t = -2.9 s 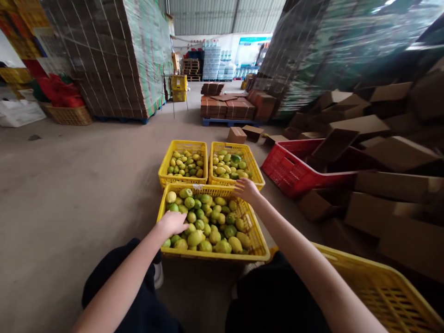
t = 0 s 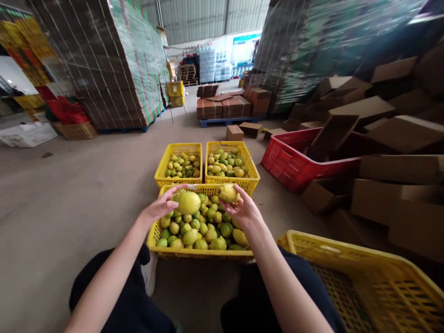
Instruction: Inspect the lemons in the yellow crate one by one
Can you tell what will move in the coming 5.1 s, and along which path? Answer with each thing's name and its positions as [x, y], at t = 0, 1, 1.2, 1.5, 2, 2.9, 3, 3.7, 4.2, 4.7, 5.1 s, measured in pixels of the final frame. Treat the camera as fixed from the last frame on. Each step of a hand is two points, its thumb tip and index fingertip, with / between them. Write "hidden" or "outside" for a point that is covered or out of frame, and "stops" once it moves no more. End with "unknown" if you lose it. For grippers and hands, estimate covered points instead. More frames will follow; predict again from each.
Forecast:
large bumpy yellow-green lemon: [188, 203] [196, 196] [199, 196] [198, 199] [197, 202] [200, 206] [200, 206] [200, 205] [200, 204] [195, 198] [193, 200]
smaller yellow lemon: [228, 193] [215, 198] [219, 199] [217, 203] [216, 206] [218, 207] [218, 207] [218, 207] [217, 206] [217, 197] [215, 185]
left hand: [181, 200]/[187, 187] [190, 177]/[201, 182] [194, 178]/[206, 183] [196, 182]/[206, 186] [198, 186]/[205, 191] [203, 190]/[206, 194] [203, 190]/[206, 194] [200, 185]/[207, 192] [201, 188]/[206, 193] [189, 179]/[199, 183] [184, 185]/[198, 181]
right hand: [232, 186]/[230, 187] [204, 201]/[209, 189] [206, 201]/[213, 191] [211, 195]/[210, 193] [215, 193]/[211, 197] [220, 191]/[214, 198] [219, 191]/[214, 198] [220, 192]/[214, 199] [219, 192]/[214, 198] [222, 188]/[216, 189] [210, 184]/[214, 173]

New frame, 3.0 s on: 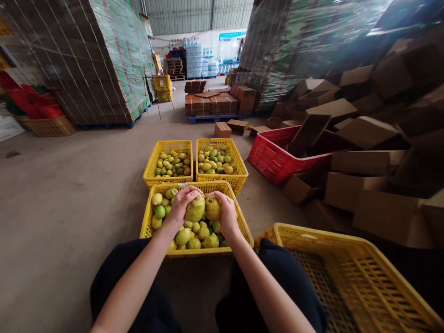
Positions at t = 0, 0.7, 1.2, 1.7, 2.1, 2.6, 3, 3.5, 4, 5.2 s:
large bumpy yellow-green lemon: [195, 208] [195, 207] [195, 206] [189, 199] [187, 201] [178, 204] [196, 196] [210, 205] [203, 209] [183, 270]
smaller yellow lemon: [213, 208] [213, 207] [212, 206] [211, 198] [210, 185] [184, 188] [176, 186] [191, 200] [185, 200] [148, 282]
left hand: [198, 192]/[201, 195] [195, 186]/[202, 193] [195, 190]/[200, 194] [183, 179]/[193, 183] [177, 186]/[191, 181] [171, 189]/[177, 187] [165, 178]/[175, 174] [184, 184]/[194, 187] [179, 186]/[187, 188] [145, 268]/[156, 268]
right hand: [214, 192]/[209, 199] [215, 192]/[209, 200] [214, 192]/[209, 198] [217, 187]/[210, 189] [205, 185]/[208, 173] [171, 215]/[174, 190] [185, 207]/[197, 183] [217, 186]/[206, 194] [209, 193]/[204, 197] [188, 253]/[180, 260]

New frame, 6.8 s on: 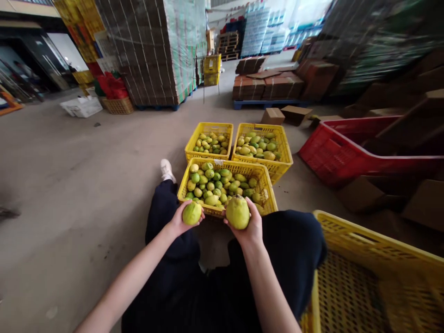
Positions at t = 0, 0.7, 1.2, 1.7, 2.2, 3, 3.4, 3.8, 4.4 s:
large bumpy yellow-green lemon: [237, 213] [236, 182] [235, 171] [236, 171] [234, 170] [234, 169] [235, 170] [241, 170] [238, 178]
smaller yellow lemon: [191, 214] [207, 172] [220, 167] [217, 164] [213, 162] [211, 165] [214, 164] [217, 166] [204, 172]
left hand: [193, 199]/[201, 207] [208, 160]/[214, 164] [217, 158]/[218, 160] unknown
right hand: [243, 196]/[234, 199] [241, 169]/[236, 172] [241, 163]/[235, 163] [241, 161]/[239, 163] [239, 160]/[233, 161] [238, 161]/[234, 162] [239, 163]/[235, 162] [245, 160]/[242, 162] [243, 169]/[240, 170]

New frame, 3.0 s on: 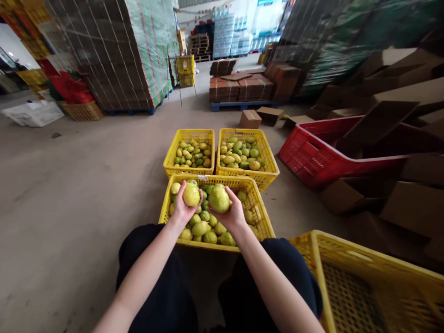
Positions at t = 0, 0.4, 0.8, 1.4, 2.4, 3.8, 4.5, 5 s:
large bumpy yellow-green lemon: [219, 199] [221, 198] [229, 202] [226, 213] [226, 186] [229, 194] [224, 192] [230, 188]
smaller yellow lemon: [191, 194] [195, 193] [199, 197] [183, 206] [199, 183] [207, 189] [205, 189] [203, 187]
left hand: [184, 181]/[191, 184] [190, 179]/[199, 182] [195, 182]/[202, 185] [179, 195]/[189, 195] [193, 168]/[201, 169] [205, 172]/[215, 178] [200, 179]/[204, 178] [198, 175]/[201, 175]
right hand: [224, 187]/[219, 189] [225, 188]/[220, 189] [232, 188]/[228, 191] [231, 199]/[227, 201] [229, 169]/[227, 170] [236, 178]/[228, 180] [229, 184]/[228, 182] [237, 176]/[231, 177]

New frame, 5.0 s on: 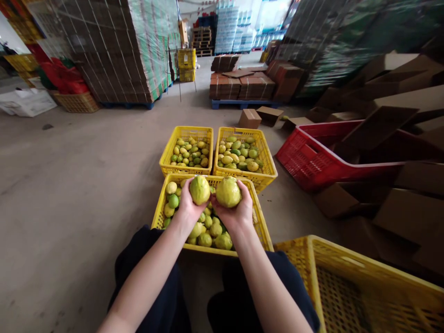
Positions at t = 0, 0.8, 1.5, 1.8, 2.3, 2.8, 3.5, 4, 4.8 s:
large bumpy yellow-green lemon: [228, 192] [229, 191] [226, 195] [227, 195] [227, 197] [229, 195] [232, 189] [242, 181] [236, 185]
smaller yellow lemon: [200, 190] [200, 186] [192, 186] [197, 186] [196, 188] [197, 188] [198, 178] stops
left hand: [194, 176]/[198, 177] [193, 173]/[204, 172] [188, 173]/[198, 172] [192, 176]/[197, 168] [192, 175]/[197, 174] [192, 181]/[201, 177] [190, 168]/[197, 168] [214, 180]/[200, 164] [213, 185]/[202, 168]
right hand: [236, 180]/[229, 181] [239, 177]/[232, 177] [234, 179]/[227, 180] [232, 182]/[229, 182] [230, 181]/[225, 182] [235, 185]/[228, 182] [242, 176]/[234, 177] [225, 184]/[242, 171] [225, 188]/[235, 174]

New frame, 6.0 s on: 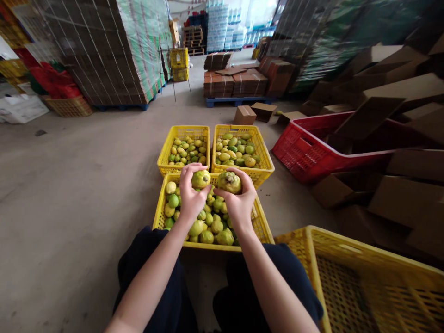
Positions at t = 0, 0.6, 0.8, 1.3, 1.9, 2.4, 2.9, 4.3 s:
large bumpy yellow-green lemon: [229, 182] [226, 184] [222, 186] [227, 183] [225, 187] [228, 188] [225, 193] [225, 195]
smaller yellow lemon: [201, 179] [197, 176] [192, 176] [197, 174] [196, 183] [197, 183] [196, 186] [206, 192]
left hand: [210, 185]/[208, 169] [193, 161]/[196, 166] [182, 163]/[193, 167] [187, 168]/[195, 163] [190, 169]/[201, 167] [195, 167]/[200, 168] [194, 169]/[200, 169] [204, 177]/[212, 183]
right hand: [221, 189]/[227, 171] [230, 169]/[222, 174] [228, 168]/[220, 174] [236, 171]/[228, 172] [228, 173]/[224, 174] [233, 174]/[227, 176] [235, 171]/[227, 177] [235, 179]/[221, 184]

